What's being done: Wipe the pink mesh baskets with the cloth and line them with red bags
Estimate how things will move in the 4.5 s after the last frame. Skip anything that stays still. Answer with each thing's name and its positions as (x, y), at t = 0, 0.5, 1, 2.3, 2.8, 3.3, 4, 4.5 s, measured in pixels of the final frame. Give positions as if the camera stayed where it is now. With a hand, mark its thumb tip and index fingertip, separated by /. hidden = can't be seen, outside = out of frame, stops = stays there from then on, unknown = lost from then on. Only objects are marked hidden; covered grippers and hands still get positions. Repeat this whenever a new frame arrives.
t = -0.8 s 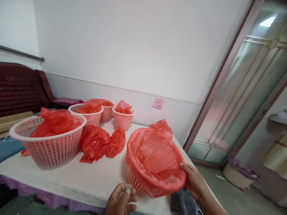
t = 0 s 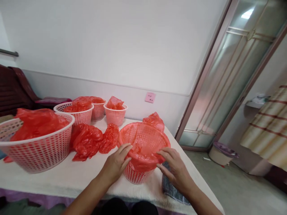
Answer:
pink mesh basket: (142, 155) (143, 154) (143, 154) (134, 152) (134, 158) (134, 167) (128, 167) (131, 159)
red plastic liner bag: (143, 145) (145, 144) (145, 145) (134, 144) (133, 151) (130, 164) (124, 165) (128, 155)
left hand: (128, 157)/(133, 147) (132, 148)/(131, 155) (129, 155)/(131, 145) (115, 145)/(112, 150) unknown
right hand: (159, 162)/(157, 153) (151, 166)/(153, 167) (152, 163)/(155, 168) (130, 166)/(127, 159) (165, 161)/(161, 161) (160, 151)/(159, 156) (160, 152)/(162, 158) (166, 150)/(165, 153)

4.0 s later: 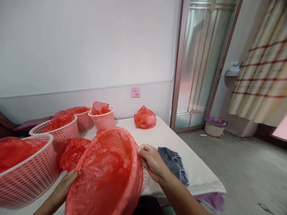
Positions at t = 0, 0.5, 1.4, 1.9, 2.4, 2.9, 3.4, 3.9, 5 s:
pink mesh basket: (110, 173) (117, 163) (126, 155) (128, 155) (128, 154) (128, 156) (128, 155) (126, 169) (135, 171)
red plastic liner bag: (106, 172) (113, 159) (124, 149) (126, 148) (126, 144) (128, 146) (128, 147) (126, 167) (134, 168)
left hand: (80, 173)/(80, 177) (91, 162)/(91, 168) (104, 154)/(103, 161) (106, 150)/(105, 156) (108, 147)/(108, 153) (98, 149)/(102, 157) (103, 148)/(100, 157) (90, 177)/(89, 178) (98, 173)/(96, 175)
right hand: (137, 149)/(141, 153) (147, 144)/(148, 146) (150, 143)/(152, 144) (154, 143)/(154, 145) unknown

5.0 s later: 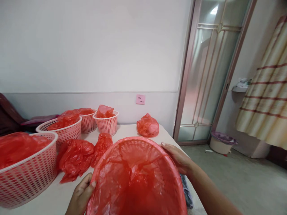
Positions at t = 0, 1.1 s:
pink mesh basket: (137, 182) (134, 172)
red plastic liner bag: (137, 179) (134, 169)
left hand: (99, 180)/(96, 182) (103, 164)/(101, 172)
right hand: (161, 144)/(159, 151) (170, 164)/(164, 155)

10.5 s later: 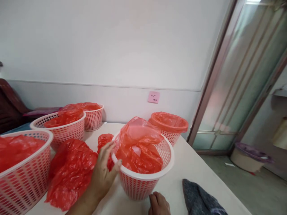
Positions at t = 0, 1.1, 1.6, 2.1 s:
pink mesh basket: (141, 167) hidden outside outside
crumpled red plastic bag: (138, 146) hidden (129, 176) (124, 188)

